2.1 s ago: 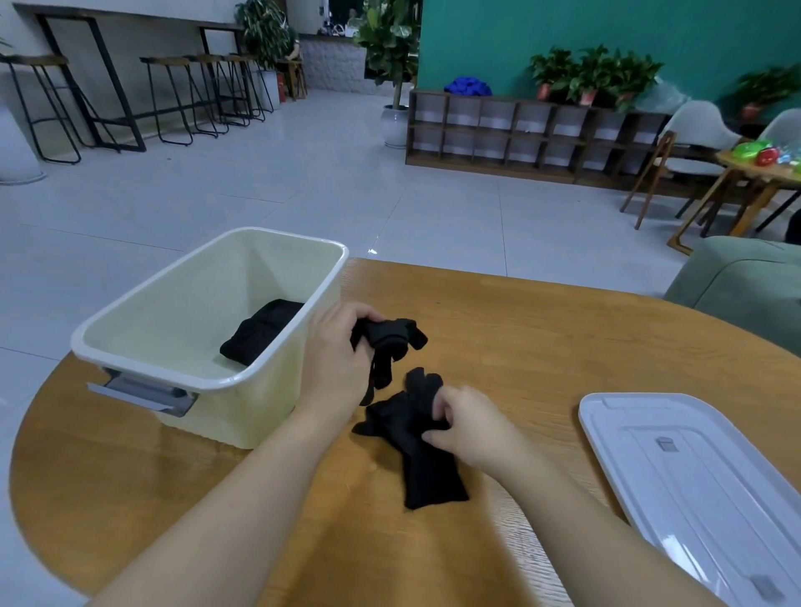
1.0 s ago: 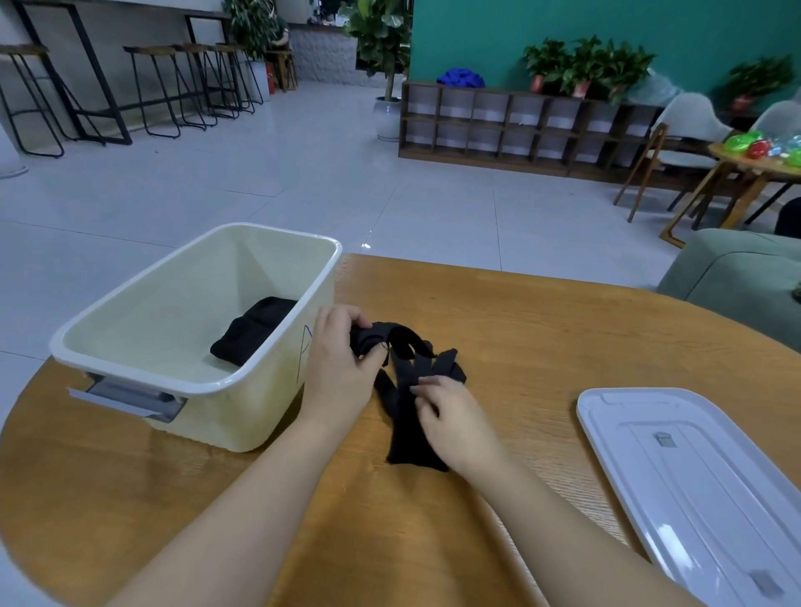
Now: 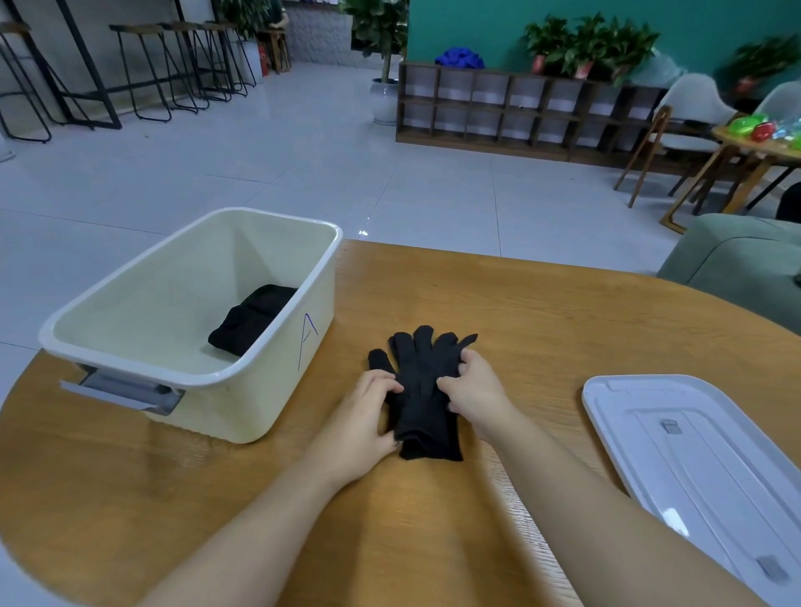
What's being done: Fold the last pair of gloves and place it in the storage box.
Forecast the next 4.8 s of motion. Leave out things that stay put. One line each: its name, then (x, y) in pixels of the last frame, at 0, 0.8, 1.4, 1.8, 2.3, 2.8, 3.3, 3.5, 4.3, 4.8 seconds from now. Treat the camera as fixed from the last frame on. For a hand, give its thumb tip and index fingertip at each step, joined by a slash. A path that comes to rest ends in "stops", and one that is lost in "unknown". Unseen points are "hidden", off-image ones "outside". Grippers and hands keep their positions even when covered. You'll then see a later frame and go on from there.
black glove: (422, 382) (424, 381) (423, 383) (421, 384) (420, 384) (422, 386) (429, 392) (431, 395) (433, 381) (437, 380)
black glove: (427, 407) (428, 399) (423, 400) (418, 400) (417, 399) (423, 397) (431, 401) (432, 404) (434, 389) (439, 387)
left hand: (410, 425)/(405, 379) (407, 419)/(390, 394) (401, 419)/(403, 422) (394, 371)/(363, 364) (398, 371)/(389, 375) (395, 388)/(397, 372) (404, 391)/(420, 383) (403, 417)/(424, 391) (426, 400)/(417, 388) (421, 367)/(407, 363)
right hand: (442, 379)/(440, 356) (415, 415)/(423, 409) (409, 418)/(414, 420) (413, 402)/(419, 360) (413, 403)/(421, 362) (412, 404)/(425, 334) (445, 397)/(427, 377) (459, 391)/(426, 368) (439, 398)/(430, 398) (450, 376)/(453, 372)

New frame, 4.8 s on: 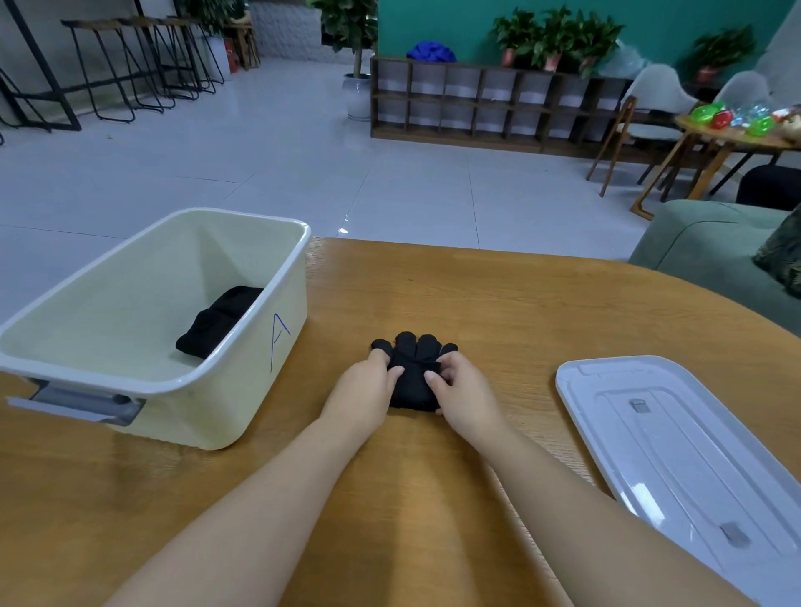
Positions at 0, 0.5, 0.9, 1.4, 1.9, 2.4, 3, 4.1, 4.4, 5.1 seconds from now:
black glove: (414, 374) (407, 377) (403, 387) (398, 388) (395, 377) (395, 384) (402, 385) (179, 300) (202, 336) (215, 337)
black glove: (414, 380) (407, 383) (403, 393) (398, 393) (395, 379) (395, 388) (402, 389) (180, 304) (202, 339) (218, 340)
left hand: (397, 362)/(384, 358) (405, 409)/(406, 372) (403, 421)/(398, 397) (387, 413)/(390, 402) (375, 357)/(366, 353) (382, 381)/(375, 365) (384, 386)/(394, 364) (158, 286)/(180, 279) (181, 330)/(202, 327) (203, 339)/(202, 327)
right hand: (426, 369)/(429, 364) (430, 377)/(419, 362) (409, 427)/(405, 379) (417, 401)/(413, 383) (419, 359)/(421, 358) (405, 374)/(415, 374) (408, 392)/(410, 376) (204, 293)/(202, 292) (219, 340)/(231, 334) (224, 313)/(230, 313)

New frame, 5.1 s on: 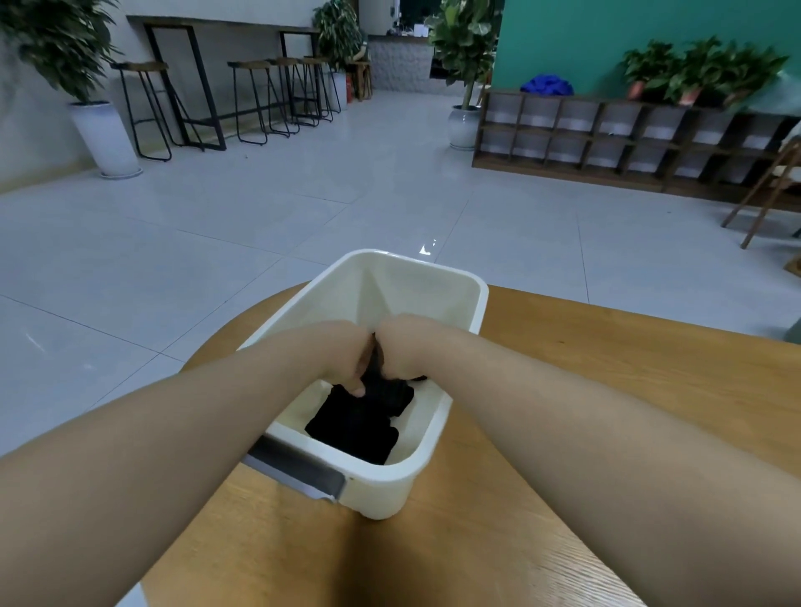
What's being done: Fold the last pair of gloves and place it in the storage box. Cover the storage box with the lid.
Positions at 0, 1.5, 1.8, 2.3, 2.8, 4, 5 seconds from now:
cream storage box marked A: (369, 386) outside (800, 589) outside stops
white plastic box lid: outside outside outside outside outside (722, 420) (702, 433)
left hand: (368, 388)/(363, 373) outside outside outside (699, 272)/(691, 283) (555, 350)/(554, 367) (536, 366)/(507, 397)
right hand: (390, 364)/(399, 367) outside outside outside outside outside outside

